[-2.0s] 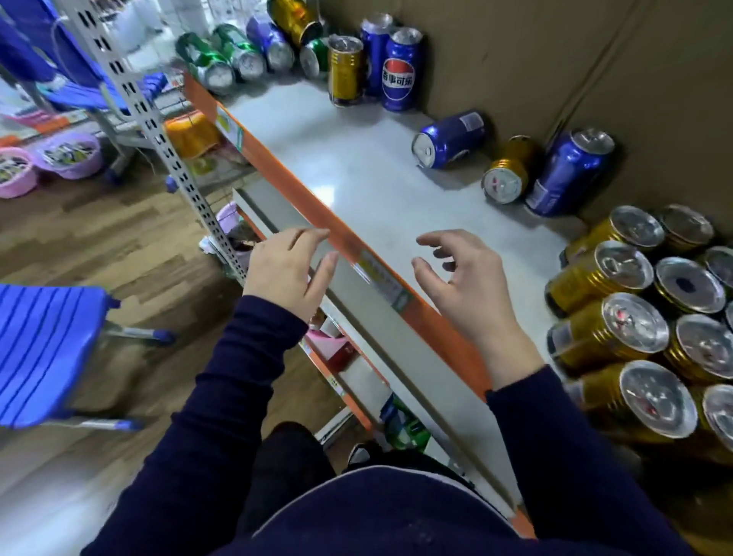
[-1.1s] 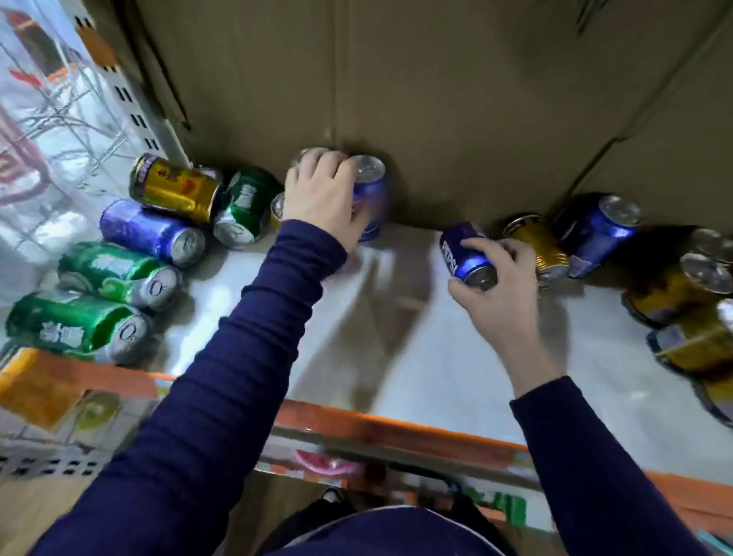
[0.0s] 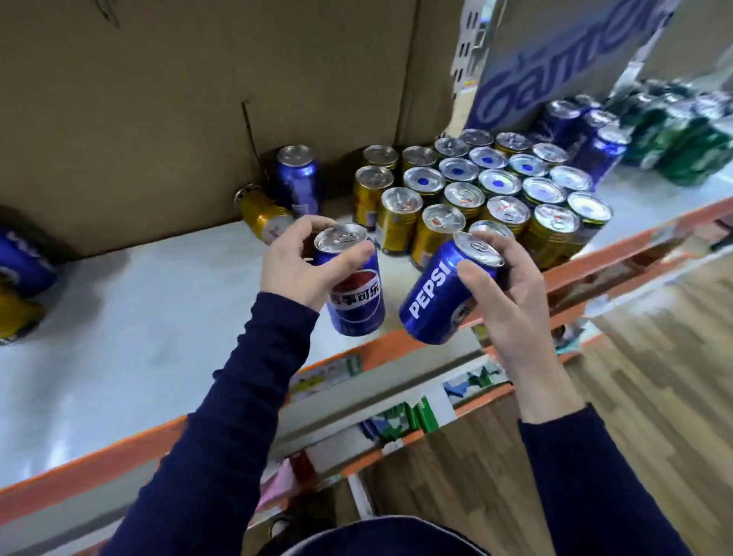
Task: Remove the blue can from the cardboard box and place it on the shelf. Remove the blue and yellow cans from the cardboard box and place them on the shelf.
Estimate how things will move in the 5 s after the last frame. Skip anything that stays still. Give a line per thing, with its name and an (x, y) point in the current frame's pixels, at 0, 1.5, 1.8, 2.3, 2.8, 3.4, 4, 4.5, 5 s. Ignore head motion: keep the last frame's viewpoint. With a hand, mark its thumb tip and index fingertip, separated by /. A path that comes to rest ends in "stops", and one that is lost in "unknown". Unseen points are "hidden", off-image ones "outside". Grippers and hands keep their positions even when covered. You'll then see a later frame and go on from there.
blue Pepsi can: (352, 283) (629, 189) (624, 186) (638, 185) (644, 161) stops
blue Pepsi can: (450, 289) (693, 157) (645, 143) (637, 138) (643, 126) (643, 126) hidden hidden hidden
left hand: (383, 250)/(356, 232) (669, 159)/(627, 159) (668, 161)/(621, 163) (681, 159)/(629, 164) (679, 149)/(640, 137) (665, 194)/(646, 192) (572, 470)/(552, 475) outside (86, 492)/(67, 488)
right hand: (470, 263)/(478, 236) (696, 140)/(699, 130) (629, 141)/(630, 122) (620, 138)/(608, 120) (656, 192)/(645, 177) (663, 205)/(650, 191) (581, 361)/(560, 355) (444, 458)/(419, 453) (173, 370)/(145, 363)

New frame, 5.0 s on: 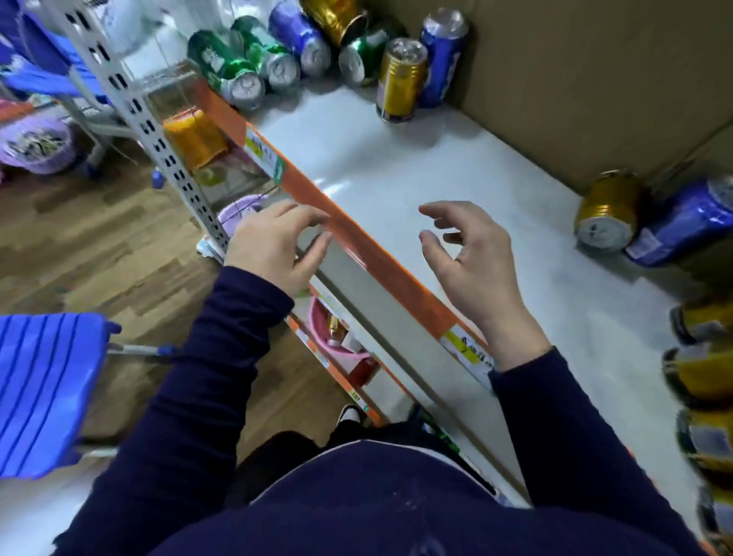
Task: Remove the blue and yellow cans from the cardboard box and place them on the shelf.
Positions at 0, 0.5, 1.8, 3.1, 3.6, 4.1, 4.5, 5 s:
blue Pepsi can: (441, 55) (441, 55) (501, 174) (613, 264) (616, 247) (723, 276) outside hidden
yellow Red Bull can: (401, 80) (401, 80) (531, 301) outside outside outside outside hidden
left hand: (327, 226)/(325, 213) (325, 103)/(328, 93) (538, 168)/(538, 150) (649, 272)/(615, 218) (649, 253)/(618, 204) outside outside unknown
right hand: (426, 227)/(422, 204) (387, 105)/(423, 82) (524, 280)/(594, 314) outside (719, 273)/outside outside outside outside

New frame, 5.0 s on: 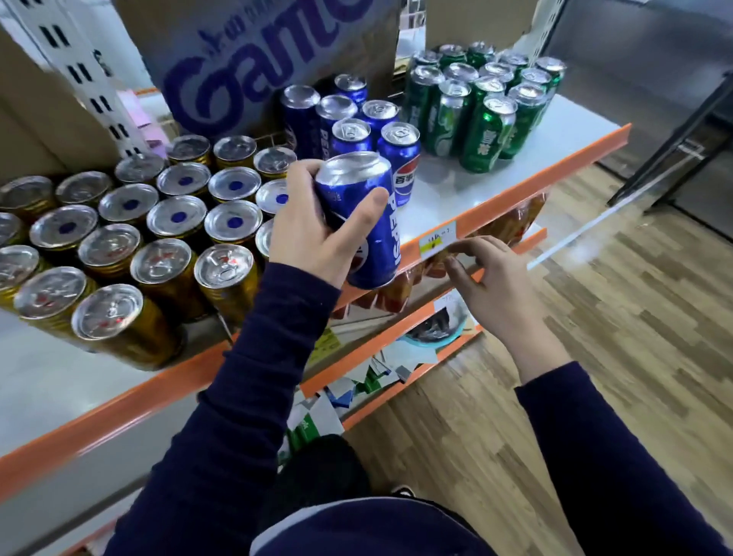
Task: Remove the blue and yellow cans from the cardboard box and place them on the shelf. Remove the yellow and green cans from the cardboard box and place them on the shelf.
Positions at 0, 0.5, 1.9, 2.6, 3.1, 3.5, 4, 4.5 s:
blue Pepsi can: (360, 220) (383, 141) (392, 110) (384, 98) stops
left hand: (381, 192)/(338, 182) (405, 112)/(354, 109) (405, 97)/(365, 80) (344, 361)/(327, 358) outside outside outside unknown
right hand: (450, 256)/(450, 247) (449, 188)/(448, 180) (457, 197)/(443, 189) (393, 296)/(377, 295) outside outside outside outside

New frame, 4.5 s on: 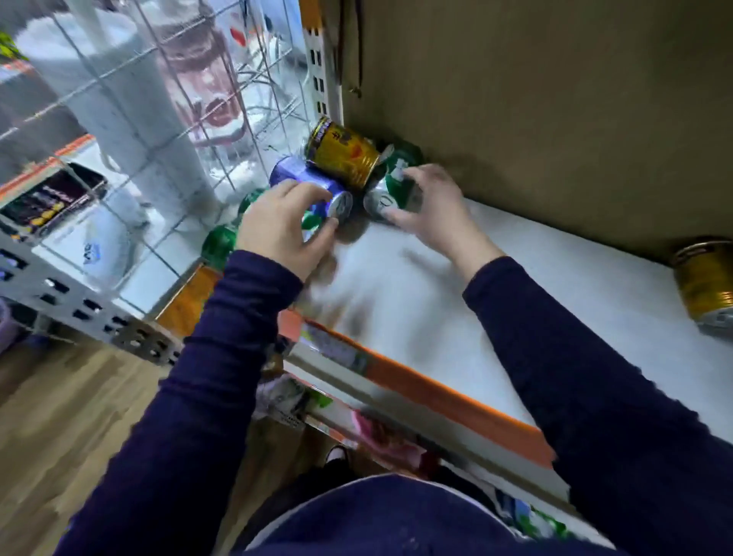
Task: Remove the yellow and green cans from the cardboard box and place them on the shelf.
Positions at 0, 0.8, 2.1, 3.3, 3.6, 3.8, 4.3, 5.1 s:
yellow Red Bull can: (342, 154) (349, 107) outside hidden hidden hidden hidden hidden
green Sprite can: (393, 180) (380, 164) hidden hidden hidden hidden hidden hidden
left hand: (327, 221)/(322, 203) (365, 117)/(333, 94) unknown
right hand: (384, 213)/(403, 176) (364, 209)/(394, 173) outside unknown

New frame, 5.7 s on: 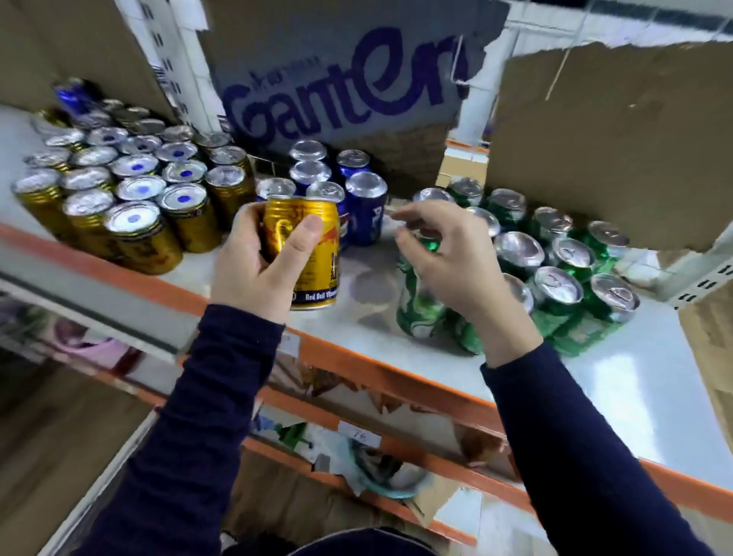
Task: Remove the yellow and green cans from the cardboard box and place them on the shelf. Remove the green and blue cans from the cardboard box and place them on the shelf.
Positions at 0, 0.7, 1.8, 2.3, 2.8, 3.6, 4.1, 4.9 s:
yellow Red Bull can: (302, 252) outside outside stops
left hand: (294, 219)/(281, 222) outside outside outside outside outside outside outside
right hand: (389, 229)/(384, 216) outside (4, 159)/(14, 154) outside outside outside outside outside

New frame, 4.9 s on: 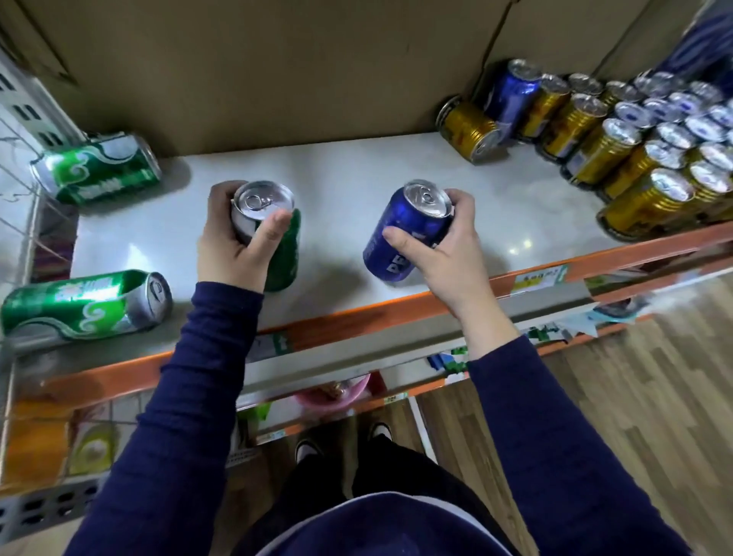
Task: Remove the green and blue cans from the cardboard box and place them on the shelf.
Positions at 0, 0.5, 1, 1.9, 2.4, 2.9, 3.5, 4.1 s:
blue Pepsi can: (408, 232) (663, 259) outside outside outside outside outside outside
green Sprite can: (268, 234) (561, 236) outside outside outside outside outside outside
left hand: (276, 202)/(261, 197) (614, 177)/(591, 192) outside outside outside outside outside outside
right hand: (386, 235)/(429, 194) (689, 235)/(693, 221) outside outside outside outside outside outside

